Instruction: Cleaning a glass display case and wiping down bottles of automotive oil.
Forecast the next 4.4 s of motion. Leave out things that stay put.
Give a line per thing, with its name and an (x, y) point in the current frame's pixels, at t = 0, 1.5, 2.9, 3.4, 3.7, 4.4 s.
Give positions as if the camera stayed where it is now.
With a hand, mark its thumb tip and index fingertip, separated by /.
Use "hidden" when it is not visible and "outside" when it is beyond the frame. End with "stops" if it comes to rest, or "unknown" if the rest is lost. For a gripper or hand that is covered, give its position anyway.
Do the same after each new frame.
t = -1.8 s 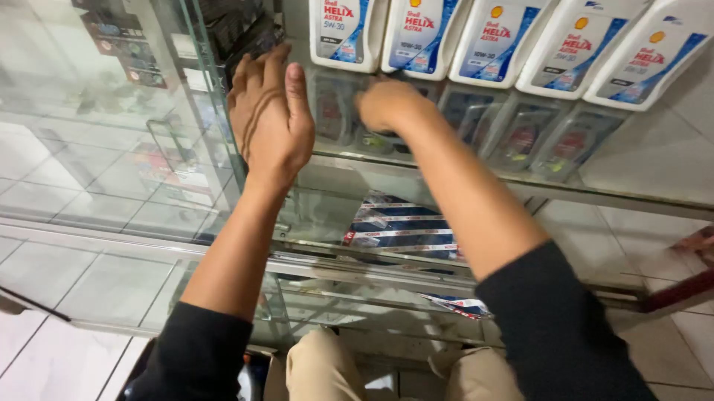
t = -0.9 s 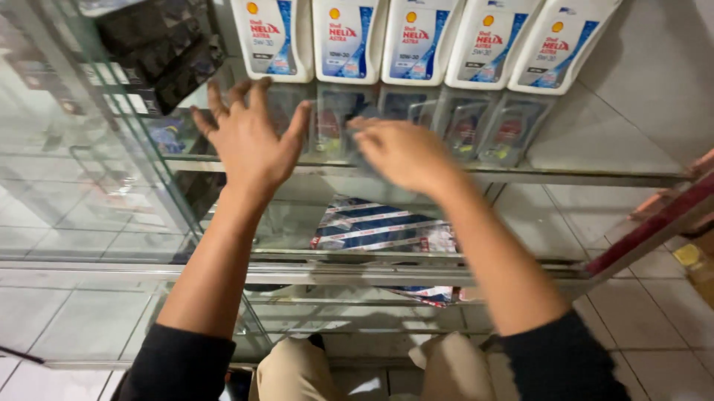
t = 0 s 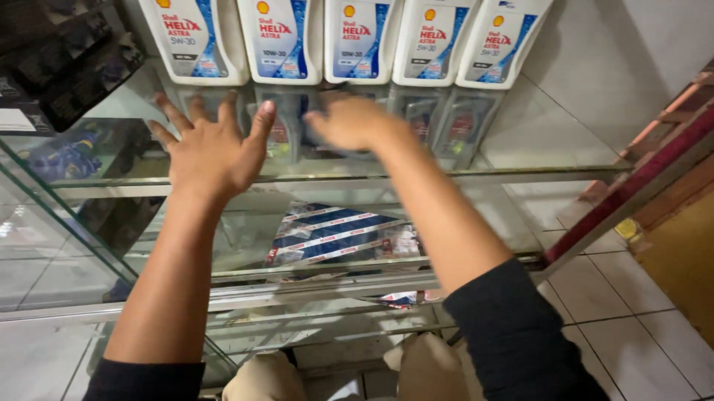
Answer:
dark grey cleaning cloth: (326, 123) (367, 150) (158, 125) (177, 143) (348, 147) (409, 221)
left hand: (273, 105)/(232, 103) (277, 107)/(231, 97) (19, 112)/outside (124, 97)/(39, 47) (285, 128)/(228, 76) (232, 249)/(213, 232)
right hand: (310, 123)/(336, 129) (357, 145)/(366, 139) (152, 148)/(148, 142) (178, 174)/(163, 161) (339, 146)/(340, 134) (408, 246)/(406, 215)

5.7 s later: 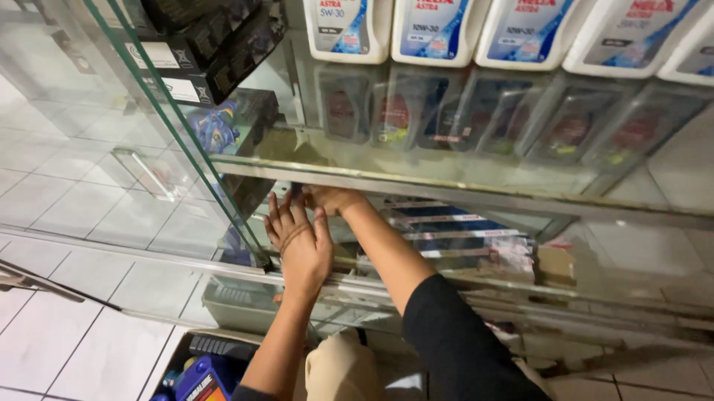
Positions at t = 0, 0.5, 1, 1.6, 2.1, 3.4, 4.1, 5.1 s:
dark grey cleaning cloth: (299, 194) (428, 239) (580, 250) (380, 218) (550, 224) (579, 225) (521, 209) (674, 276)
left hand: (322, 212)/(306, 196) (350, 224)/(314, 193) (399, 227)/(364, 198) (390, 219)/(362, 197) (395, 221)/(363, 198) (403, 225)/(369, 200) stops
right hand: (310, 201)/(307, 192) (437, 255)/(415, 248) (584, 242)/(583, 230) (384, 224)/(380, 212) (540, 193)/(546, 181) (567, 205)/(573, 186) (514, 217)/(519, 216) (630, 265)/(671, 268)

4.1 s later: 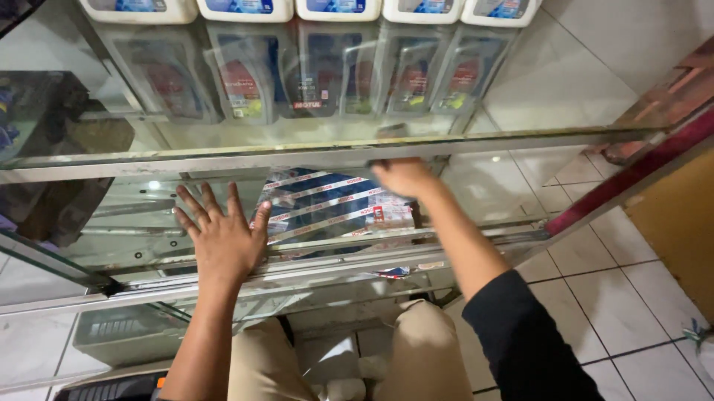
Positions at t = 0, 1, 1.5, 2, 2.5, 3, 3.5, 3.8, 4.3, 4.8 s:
dark grey cleaning cloth: (385, 165) (502, 192) (317, 199) (455, 155) (195, 207) (210, 182) (118, 209) (223, 229) (389, 161) (257, 179)
left hand: (268, 206)/(229, 188) (264, 203)/(224, 186) (256, 210)/(216, 189) (170, 223)/(121, 201) (158, 222)/(114, 202) (163, 218)/(122, 197) (162, 221)/(120, 201) (197, 229)/(138, 202) (279, 208)/(254, 182) (267, 199)/(243, 180)
right hand: (380, 174)/(386, 171) (472, 192)/(500, 186) (306, 218)/(308, 188) (432, 155)/(452, 153) (196, 238)/(193, 203) (197, 195)/(207, 172) (146, 248)/(162, 230) (224, 252)/(213, 228) (367, 171)/(378, 157) (267, 205)/(261, 193)

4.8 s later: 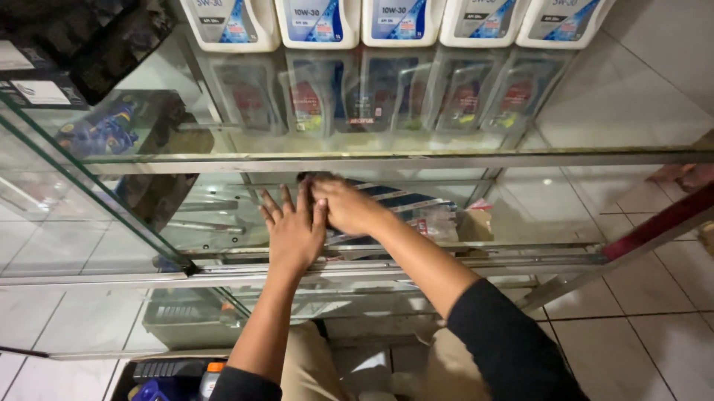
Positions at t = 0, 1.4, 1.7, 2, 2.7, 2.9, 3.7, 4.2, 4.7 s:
dark grey cleaning cloth: (317, 187) (474, 172) (417, 193) (447, 217) (507, 99) (370, 87) (501, 76) (254, 102) (350, 109)
left hand: (324, 206)/(304, 188) (337, 216)/(302, 192) (336, 215)/(300, 190) (323, 213)/(307, 183) (250, 87)/(205, 55) (253, 82)/(198, 40) (255, 91)/(193, 50) (233, 88)/(186, 44) (241, 92)/(193, 68)
right hand: (324, 211)/(319, 200) (449, 174)/(468, 166) (402, 211)/(410, 183) (443, 214)/(439, 199) (487, 91)/(498, 85) (359, 92)/(378, 85) (443, 76)/(467, 67) (256, 106)/(264, 115) (362, 124)/(362, 105)

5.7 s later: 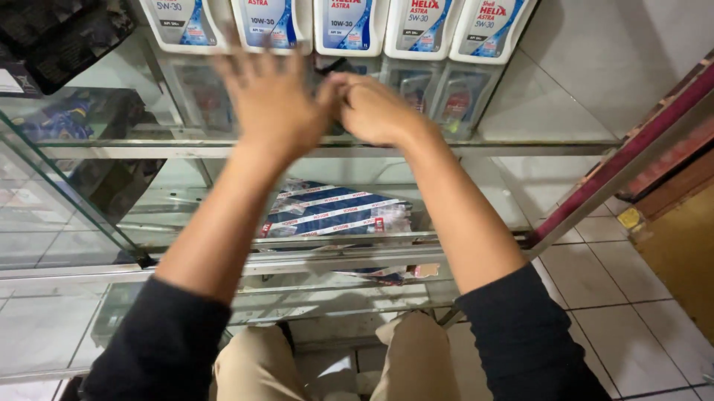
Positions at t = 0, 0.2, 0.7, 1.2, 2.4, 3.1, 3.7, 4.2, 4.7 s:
dark grey cleaning cloth: (332, 80) (406, 74) (557, 98) (460, 102) (495, 186) (308, 222) (368, 214) (361, 350) (400, 395)
white Shell Helix oil bottle: hidden hidden hidden hidden (363, 378) (363, 378) (363, 378) (360, 390) (358, 396)
left hand: (333, 75)/(290, 39) (382, 82)/(342, 45) (392, 87)/(348, 55) (396, 90)/(351, 57) (253, 219)/(235, 196) (262, 220)/(230, 200) (260, 216)/(226, 197) (296, 321)/(285, 307) (324, 330)/(321, 312)
right hand: (337, 105)/(329, 91) (403, 89)/(403, 80) (555, 98)/(565, 121) (469, 111)/(472, 108) (494, 194)/(500, 185) (311, 242)/(304, 214) (368, 226)/(362, 211) (345, 365)/(355, 353) (374, 399)/(373, 385)

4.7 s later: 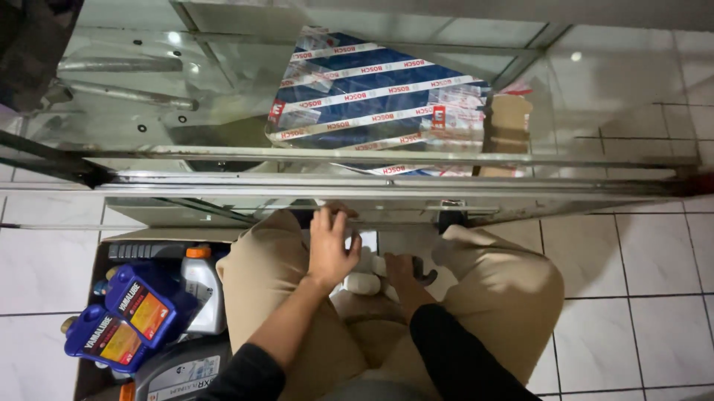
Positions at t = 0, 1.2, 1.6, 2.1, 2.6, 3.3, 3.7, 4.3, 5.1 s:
dark grey cleaning cloth: (419, 271) (407, 258) (449, 272) (358, 346) (363, 323) (459, 315) (398, 352) (435, 315) (429, 326)
white Shell Helix oil bottle: (377, 265) (379, 243) (380, 263) (392, 299) (381, 305) (388, 323) (369, 333) (329, 275) (314, 284)
left hand: (356, 237)/(354, 217) (359, 265)/(358, 220) (392, 295)/(372, 266) (386, 353)/(376, 289) (375, 362)/(370, 291) (393, 395)/(379, 318) outside/(369, 329) (359, 358)/(311, 290) (364, 356)/(341, 305)
right hand: (394, 271)/(394, 258) (394, 260)/(389, 233) (479, 244)/(476, 219) (355, 359)/(337, 324) (375, 329)/(362, 287) (460, 321)/(501, 286) (379, 376)/(373, 335) (450, 329)/(440, 279) (423, 363)/(447, 313)

